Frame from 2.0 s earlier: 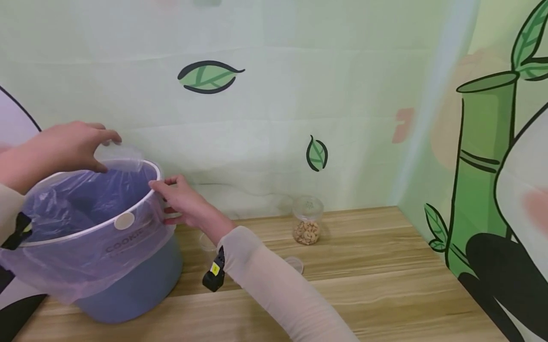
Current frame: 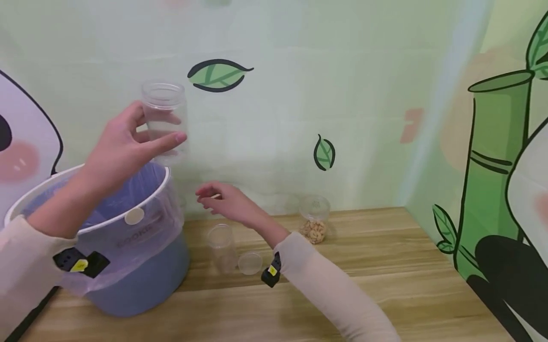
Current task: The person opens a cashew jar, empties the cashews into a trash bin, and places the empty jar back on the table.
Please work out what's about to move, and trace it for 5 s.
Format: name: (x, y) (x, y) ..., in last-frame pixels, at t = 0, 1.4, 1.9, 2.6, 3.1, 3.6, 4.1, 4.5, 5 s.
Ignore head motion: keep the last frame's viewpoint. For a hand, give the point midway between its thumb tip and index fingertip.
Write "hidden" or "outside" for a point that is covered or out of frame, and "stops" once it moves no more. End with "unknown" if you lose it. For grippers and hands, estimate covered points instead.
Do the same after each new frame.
small empty clear plastic jar: (165, 120) (254, 211) (270, 224) (261, 225) stops
small clear plastic lid: (299, 264) (299, 264) (299, 264) (289, 252) (277, 242) stops
left hand: (182, 129) (260, 211) (273, 222) (263, 221) (259, 220) (256, 199) (267, 195) (279, 203) (299, 216)
right hand: (201, 196) (292, 241) (297, 254) (283, 242) (274, 236) (273, 227) (293, 202) (306, 190) (300, 194)

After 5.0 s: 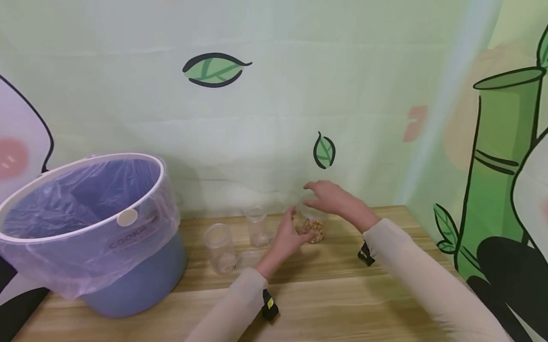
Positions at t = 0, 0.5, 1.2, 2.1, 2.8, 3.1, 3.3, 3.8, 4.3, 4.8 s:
left hand: (298, 215) (307, 211) stops
right hand: (299, 192) (295, 191) (295, 207) (289, 193) (295, 199) (296, 203) (297, 205) (298, 209) (296, 211) (295, 196)

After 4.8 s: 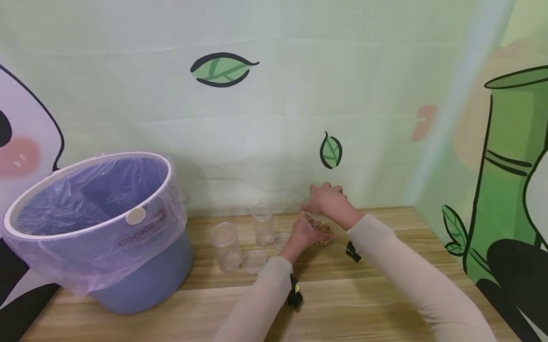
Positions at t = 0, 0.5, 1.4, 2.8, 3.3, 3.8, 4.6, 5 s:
right hand: (301, 196) (303, 201) (303, 206) (303, 205) (301, 197) (306, 207) (300, 205) (305, 198)

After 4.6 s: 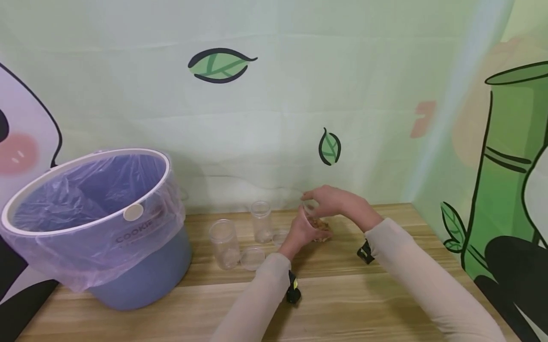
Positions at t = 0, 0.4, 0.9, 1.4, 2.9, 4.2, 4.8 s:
wide clear plastic jar lid: (318, 203) (318, 204) (319, 202) (318, 201) (338, 195) (349, 222) (358, 223)
right hand: (299, 202) (304, 195) (303, 200) (305, 204) (325, 198) (334, 215) (344, 218)

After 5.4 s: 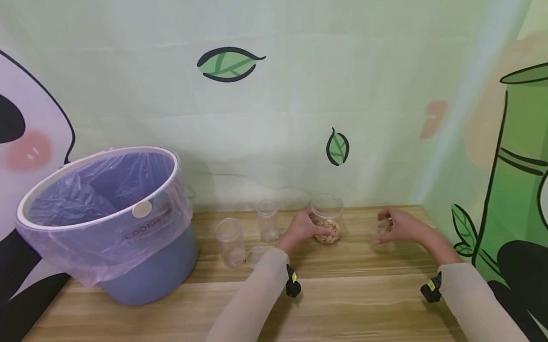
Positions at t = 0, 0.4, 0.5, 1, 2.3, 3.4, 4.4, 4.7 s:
clear jar of cashews: (326, 219) (326, 218) (326, 219) (327, 219) (316, 219) (274, 205) (231, 165) (213, 152)
wide clear plastic jar lid: (379, 232) (377, 236) (376, 236) (371, 238) (367, 239) (366, 242) (364, 241) (362, 241)
left hand: (322, 218) (322, 218) (322, 218) (322, 218) (312, 217) (272, 205) (235, 171) (218, 160)
right hand: (365, 225) (369, 232) (370, 232) (366, 238) (361, 236) (360, 238) (360, 238) (355, 233)

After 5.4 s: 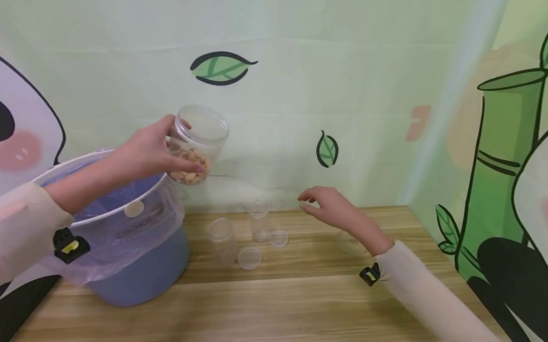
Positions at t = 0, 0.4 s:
clear jar of cashews: (196, 145) (188, 135)
left hand: (202, 151) (194, 141)
right hand: (295, 201) (262, 195)

